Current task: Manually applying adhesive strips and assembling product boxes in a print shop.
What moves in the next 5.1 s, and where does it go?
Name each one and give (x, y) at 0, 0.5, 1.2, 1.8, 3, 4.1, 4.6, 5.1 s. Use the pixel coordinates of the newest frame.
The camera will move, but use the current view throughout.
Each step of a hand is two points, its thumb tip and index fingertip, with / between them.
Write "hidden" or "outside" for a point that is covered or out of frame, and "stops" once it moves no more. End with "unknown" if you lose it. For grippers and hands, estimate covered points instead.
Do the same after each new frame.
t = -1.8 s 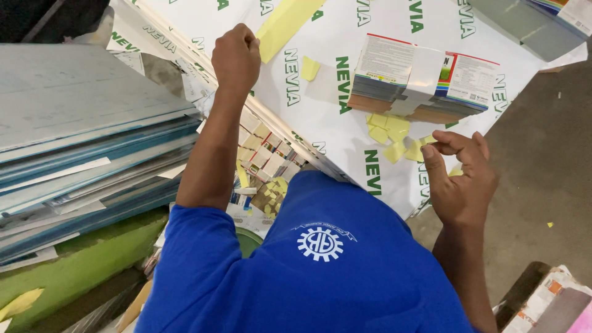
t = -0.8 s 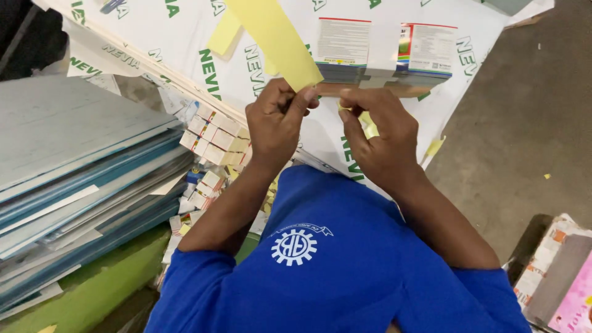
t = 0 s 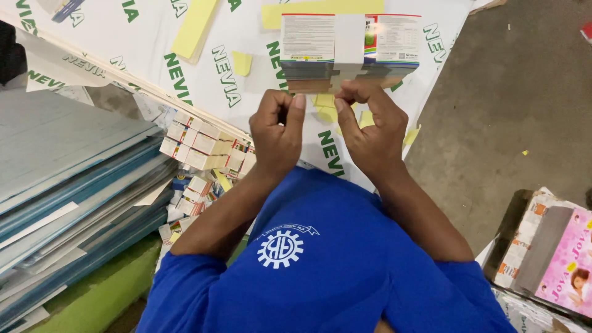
yellow adhesive strip with white back: (319, 9) (319, 9) outside hidden (229, 114) (225, 121) (219, 120) (219, 107)
left hand: (298, 93)/(293, 107) (272, 18)/outside (233, 47)/(234, 51) (265, 143)/(269, 140) (278, 147)/(279, 139) (278, 149)/(277, 145) (283, 147)/(281, 146) (284, 148)/(277, 148)
right hand: (338, 101)/(345, 84) (343, 128)/(345, 120) (311, 138)/(313, 127) (264, 144)/(264, 133) (284, 135)/(285, 118) (286, 137)/(290, 118) (285, 138)/(288, 122) (291, 132)/(290, 117)

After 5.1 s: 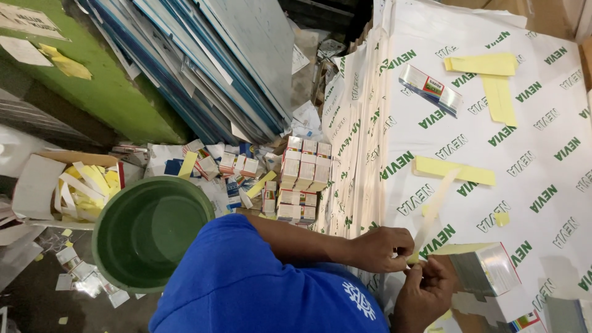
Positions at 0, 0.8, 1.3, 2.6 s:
yellow adhesive strip with white back: (433, 211) (423, 215) (417, 213) (502, 291)
left hand: (405, 263)/(401, 256) (405, 262)/(407, 258) (408, 247)/(397, 253) (468, 299)/(456, 300)
right hand: (418, 263)/(428, 259) (418, 260)/(418, 257) (403, 256)/(406, 255) outside

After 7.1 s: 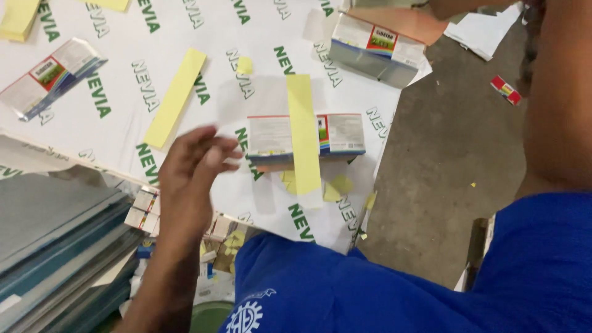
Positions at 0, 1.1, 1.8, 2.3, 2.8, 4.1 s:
stack of printed SIDATAN labels: hidden (322, 121) (305, 121) (312, 126) (317, 127) (315, 112)
left hand: (218, 153)/(219, 134) (276, 135)/(272, 114) (264, 140)/(229, 106) (264, 141)/(241, 111) (267, 143)/(238, 110) (251, 122)/(248, 125)

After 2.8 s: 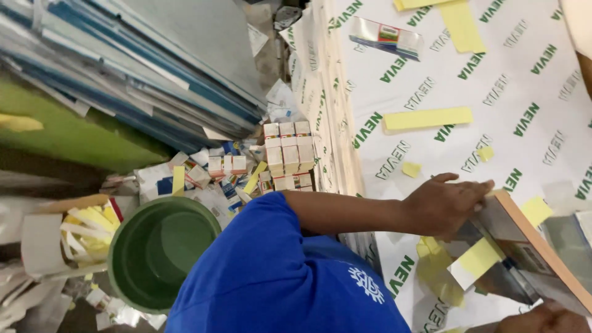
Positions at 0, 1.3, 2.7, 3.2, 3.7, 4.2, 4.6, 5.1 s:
yellow adhesive strip with white back: (487, 253) (487, 253) (487, 253) (487, 253) (487, 253) (487, 253) (474, 255) (482, 257)
stack of printed SIDATAN labels: (536, 252) (531, 241) (524, 240) (532, 249) (528, 248) (533, 252) (531, 249) (527, 248)
left hand: (475, 214)/(494, 181) (492, 196)/(480, 193) (488, 198)/(467, 196) (499, 235)/(519, 229) (476, 229)/(531, 212) (475, 232)/(525, 217) (473, 227)/(516, 212) (470, 227)/(514, 211)

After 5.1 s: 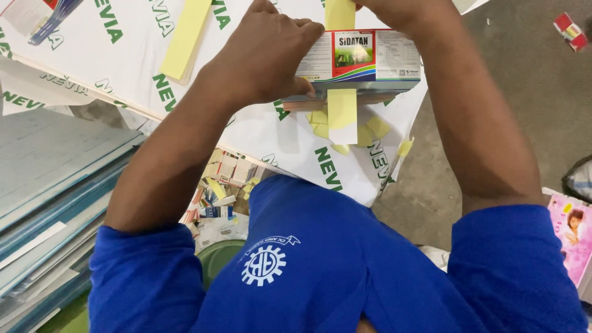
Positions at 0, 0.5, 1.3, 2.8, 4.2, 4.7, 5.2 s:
yellow adhesive strip with white back: (341, 99) (333, 95) (338, 93) (321, 85) (318, 61) (318, 125) (318, 125)
stack of printed SIDATAN labels: (352, 56) (335, 56) (344, 55) (322, 76) (312, 62) (283, 150) (283, 150)
left hand: (303, 92)/(309, 39) (302, 92)/(305, 42) (308, 90)/(306, 45) (298, 87)/(311, 74) (303, 85)/(292, 40) (212, 92)/(179, 80) (193, 107)/(167, 92)
right hand: outside/(360, 2) (356, 52)/(352, 45) (351, 69)/(346, 66) (331, 63)/(344, 54) (313, 8)/outside (282, 197)/(279, 188) (283, 199)/(284, 191)

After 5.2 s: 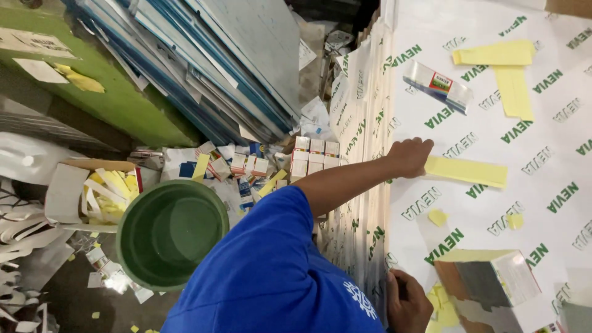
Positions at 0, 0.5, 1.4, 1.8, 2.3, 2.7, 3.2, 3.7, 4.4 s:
yellow adhesive strip with white back: (465, 171) (470, 167) (474, 160) (472, 154) (465, 240) (459, 240) (438, 247) (446, 238) (429, 221)
left hand: (423, 171)/(426, 148) (436, 160)/(428, 143) (433, 152)/(428, 133) (433, 144)/(426, 139) (416, 238)/(408, 238) (421, 265)/(418, 265) (422, 270)/(422, 272) (421, 270)/(423, 271) (420, 279)/(423, 276)
right hand: (390, 272)/(395, 270) (391, 277)/(396, 274) (391, 266)/(395, 263) (394, 272)/(399, 268) (416, 275)/(421, 269) (423, 272)/(430, 266) (425, 275)/(434, 272) (428, 273)/(439, 272) (429, 274)/(445, 278)

